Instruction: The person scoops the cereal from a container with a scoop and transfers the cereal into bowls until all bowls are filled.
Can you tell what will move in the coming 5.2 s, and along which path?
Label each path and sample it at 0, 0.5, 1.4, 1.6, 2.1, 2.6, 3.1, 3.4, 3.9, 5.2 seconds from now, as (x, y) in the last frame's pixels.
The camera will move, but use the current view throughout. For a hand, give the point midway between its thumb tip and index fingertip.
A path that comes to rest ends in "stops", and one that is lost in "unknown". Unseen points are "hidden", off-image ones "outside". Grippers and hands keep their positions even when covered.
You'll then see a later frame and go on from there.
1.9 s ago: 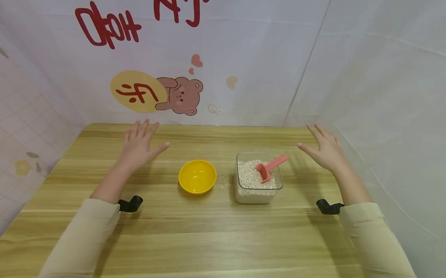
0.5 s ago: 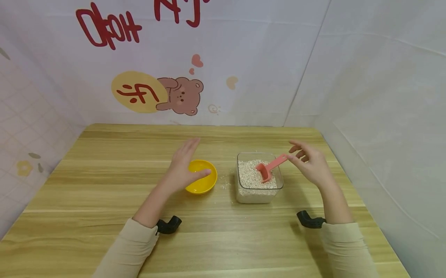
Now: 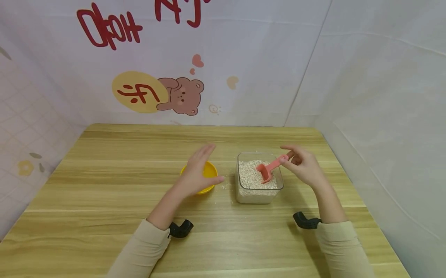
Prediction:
left hand: (220, 161) (235, 165) (247, 169) stops
right hand: (282, 154) (276, 159) (275, 164) (275, 165) (274, 167) (274, 170) (273, 169) (274, 168) (275, 166) (281, 163)

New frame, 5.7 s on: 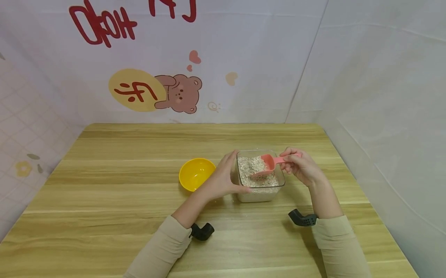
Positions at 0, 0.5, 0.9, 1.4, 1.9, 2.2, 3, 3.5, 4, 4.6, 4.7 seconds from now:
pink plastic scoop: (271, 162) (271, 161) (273, 158) (273, 157) (273, 156) (272, 155) (264, 155) (254, 155) (243, 155) (230, 154) (228, 155)
left hand: (246, 168) (243, 168) (241, 166) (231, 167) (214, 168) (205, 170) (193, 174) stops
right hand: (285, 159) (286, 158) (288, 156) (289, 155) (290, 154) (289, 153) (281, 154) (270, 153) (257, 152) (243, 150) (240, 150)

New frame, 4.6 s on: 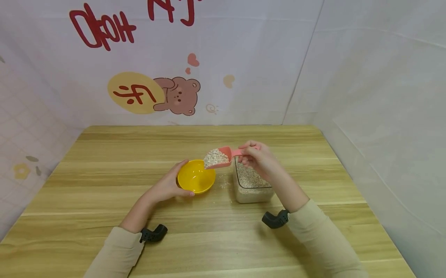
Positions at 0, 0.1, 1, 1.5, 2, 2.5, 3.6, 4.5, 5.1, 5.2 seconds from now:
pink plastic scoop: (228, 154) (226, 155) (220, 160) (219, 161) (220, 162) (222, 161) (232, 158) (250, 156) (263, 156) (266, 156)
right hand: (241, 150) (238, 150) (229, 155) (226, 157) (225, 158) (228, 156) (245, 154) (266, 153) (280, 154) (283, 154)

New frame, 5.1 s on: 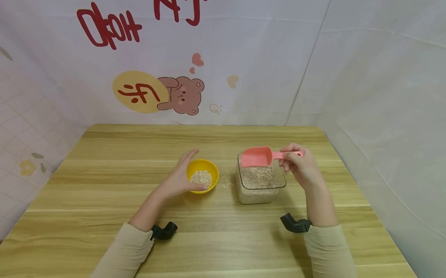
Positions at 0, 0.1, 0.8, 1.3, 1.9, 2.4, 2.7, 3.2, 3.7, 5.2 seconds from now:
pink plastic scoop: (267, 156) (270, 156) (278, 159) (277, 163) (275, 165) (272, 166) (268, 167) (266, 169) (265, 169) (268, 164)
left hand: (203, 168) (205, 168) (230, 167) (241, 170) (247, 170) (247, 170) unknown
right hand: (284, 154) (287, 154) (293, 157) (291, 160) (287, 163) (283, 164) (279, 165) (275, 166) (270, 168) (280, 162)

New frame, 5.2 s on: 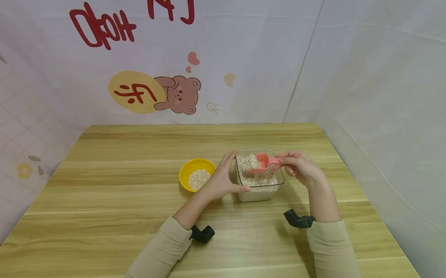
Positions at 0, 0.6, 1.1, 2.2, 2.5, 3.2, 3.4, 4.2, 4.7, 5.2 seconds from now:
pink plastic scoop: (266, 162) (268, 160) (267, 158) (261, 155) (255, 154) (240, 157) (236, 157) (226, 159) (221, 160) (220, 161)
right hand: (278, 160) (281, 159) (281, 157) (275, 154) (269, 154) (253, 155) (249, 156) (237, 156) (231, 155) (227, 156)

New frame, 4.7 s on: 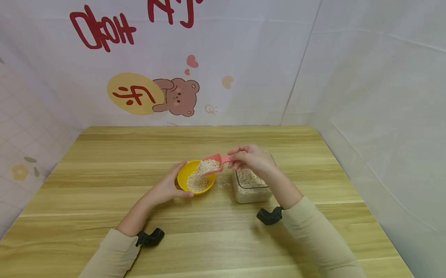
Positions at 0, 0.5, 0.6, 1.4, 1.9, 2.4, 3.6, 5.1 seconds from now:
pink plastic scoop: (220, 161) (218, 162) (218, 162) (217, 160) (220, 160) (225, 160) (261, 157) (270, 161)
right hand: (229, 157) (226, 157) (225, 157) (223, 157) (228, 157) (236, 156) (274, 154) (283, 160)

